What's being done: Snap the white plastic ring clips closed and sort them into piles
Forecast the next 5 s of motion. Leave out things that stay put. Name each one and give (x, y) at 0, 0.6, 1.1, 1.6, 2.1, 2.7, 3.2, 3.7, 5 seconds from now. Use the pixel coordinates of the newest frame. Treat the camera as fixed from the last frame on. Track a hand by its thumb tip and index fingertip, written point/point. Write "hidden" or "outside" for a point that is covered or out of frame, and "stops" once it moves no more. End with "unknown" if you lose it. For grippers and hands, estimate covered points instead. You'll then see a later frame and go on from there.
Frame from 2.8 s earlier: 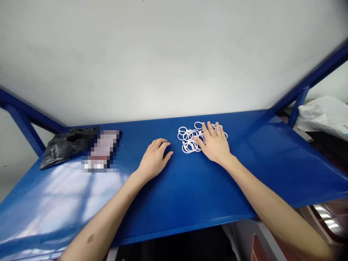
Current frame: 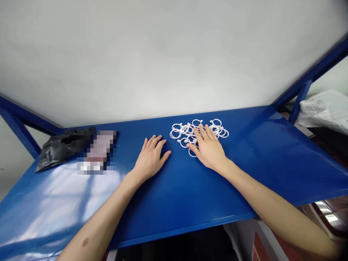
white plastic ring clip: (193, 152) (192, 154) (193, 154) (184, 151) (176, 150) (173, 152) (173, 152) (175, 149) (179, 151)
right hand: (187, 143)/(194, 127) (188, 142)/(195, 127) (186, 153)/(192, 152) (185, 156)/(185, 156) (188, 148)/(186, 142) (189, 146)/(189, 145) (183, 147)/(184, 143) (182, 152)/(183, 151) (185, 154)/(183, 155)

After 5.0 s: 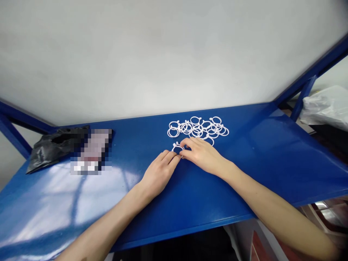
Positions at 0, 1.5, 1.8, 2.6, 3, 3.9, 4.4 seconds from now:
white plastic ring clip: (177, 150) (174, 153) (175, 151) (164, 141) (137, 134) (138, 136) (138, 136)
white plastic ring clip: hidden (198, 144) (198, 144) (198, 144) (199, 144) (178, 153) (168, 143)
left hand: (177, 162)/(180, 162) (169, 159)/(172, 165) (171, 157)/(172, 166) (159, 149)/(165, 147) (140, 139)/(140, 141) (176, 160)/(174, 169) (160, 151)/(171, 146)
right hand: (183, 153)/(181, 154) (179, 157)/(179, 160) (179, 157)/(180, 161) (186, 145)/(183, 136) (202, 148)/(200, 144) (185, 159)/(184, 164) (183, 150)/(178, 143)

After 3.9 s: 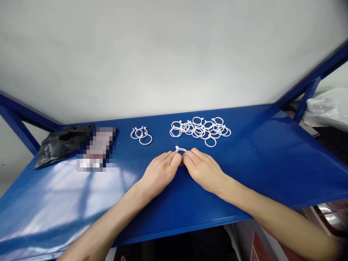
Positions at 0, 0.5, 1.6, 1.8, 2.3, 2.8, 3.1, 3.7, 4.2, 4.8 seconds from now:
white plastic ring clip: (181, 153) (170, 142) (135, 144) stops
white plastic ring clip: (175, 132) (175, 132) (175, 132) (175, 132) (175, 132) (173, 142) (177, 146) (144, 134) hidden hidden
white plastic ring clip: hidden hidden (188, 137) (188, 137) (188, 137) (188, 137) (188, 137) (188, 139) (183, 129) (176, 147)
left hand: (178, 159)/(176, 168) (162, 150)/(173, 145) (175, 157)/(174, 164) (175, 154)/(175, 161) (135, 138)/(141, 131) (172, 152)/(175, 152) (176, 152)/(175, 158) (145, 137)/(147, 135) (163, 144)/(165, 143) (173, 151)/(174, 157)
right hand: (187, 159)/(186, 164) (185, 150)/(180, 143) (184, 157)/(186, 162) (183, 155)/(184, 159) (177, 142)/(178, 137) (180, 148)/(178, 150) (183, 152)/(182, 155) (190, 143)/(190, 144) (183, 134)/(185, 133) (183, 153)/(180, 155)

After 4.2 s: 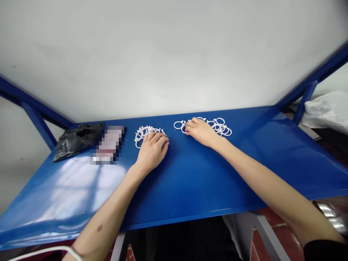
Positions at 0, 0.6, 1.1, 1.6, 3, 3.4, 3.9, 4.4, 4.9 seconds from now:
white plastic ring clip: (185, 128) (179, 144) (150, 132) hidden hidden hidden hidden hidden hidden
white plastic ring clip: hidden (191, 126) (191, 125) (179, 145) hidden hidden hidden hidden hidden
white plastic ring clip: hidden hidden hidden hidden (199, 127) (182, 148) (174, 139) hidden hidden
white plastic ring clip: hidden (211, 140) (211, 140) (211, 140) (211, 140) (211, 140) (211, 140) (209, 140) (203, 133)
left hand: (167, 142)/(169, 141) (176, 148)/(177, 153) (153, 134)/(153, 132) (179, 150)/(176, 155) (173, 145)/(176, 135) (182, 153)/(178, 157) (174, 145)/(173, 147) (165, 139)/(167, 135) (173, 146)/(174, 141)
right hand: (186, 133)/(187, 132) (185, 149)/(182, 152) (193, 128)/(192, 127) (183, 153)/(184, 155) (202, 131)/(201, 132) (186, 154)/(187, 157) (191, 151)/(185, 143) (211, 146)/(211, 147) (203, 135)/(203, 136)

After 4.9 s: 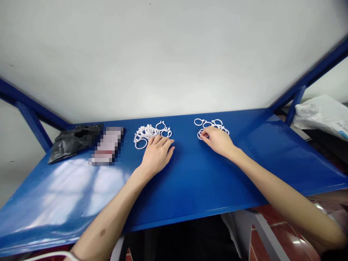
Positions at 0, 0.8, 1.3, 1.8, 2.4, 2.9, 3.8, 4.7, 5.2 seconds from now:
white plastic ring clip: (202, 134) (185, 148) (170, 137) hidden hidden hidden hidden hidden hidden
bunch of white ring clips: hidden (217, 131) (217, 133) (217, 135) (218, 141) (220, 143) (216, 140) (207, 146) (182, 145)
left hand: (173, 146)/(175, 142) (186, 154)/(181, 157) (169, 143)/(171, 144) (164, 140)/(164, 136) (169, 144)/(170, 141) (170, 145)/(171, 143) (172, 147)/(173, 145) (188, 159)/(190, 155) (179, 150)/(180, 158)
right hand: (203, 136)/(203, 137) (189, 155)/(188, 157) (205, 135)/(202, 128) (218, 134)/(218, 135) (219, 147)/(219, 145) (222, 149)/(222, 150) (210, 145)/(211, 147) (208, 151)/(207, 152) (188, 150)/(188, 155)

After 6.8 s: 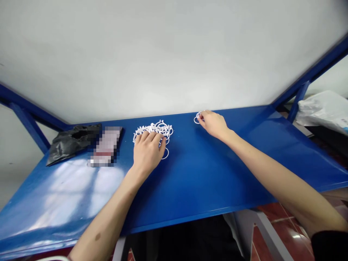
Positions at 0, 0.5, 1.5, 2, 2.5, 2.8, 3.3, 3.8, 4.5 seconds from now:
white plastic ring clip: (198, 118) (206, 115) (187, 143) (183, 145) (185, 145) (186, 145) (185, 145) (153, 128) hidden
left hand: (165, 138)/(163, 139) (165, 139)/(165, 140) (188, 157)/(189, 154) (179, 151)/(182, 158) (181, 151)/(181, 158) (181, 156)/(182, 160) (181, 151)/(180, 158) (158, 136)/(159, 130) (162, 137)/(158, 130)
right hand: (199, 118)/(200, 119) (208, 120)/(207, 120) (191, 150)/(192, 153) (189, 152)/(188, 156) (191, 152)/(189, 157) (191, 153)/(187, 153) (189, 153)/(187, 154) (193, 145)/(190, 138) (198, 142)/(196, 135)

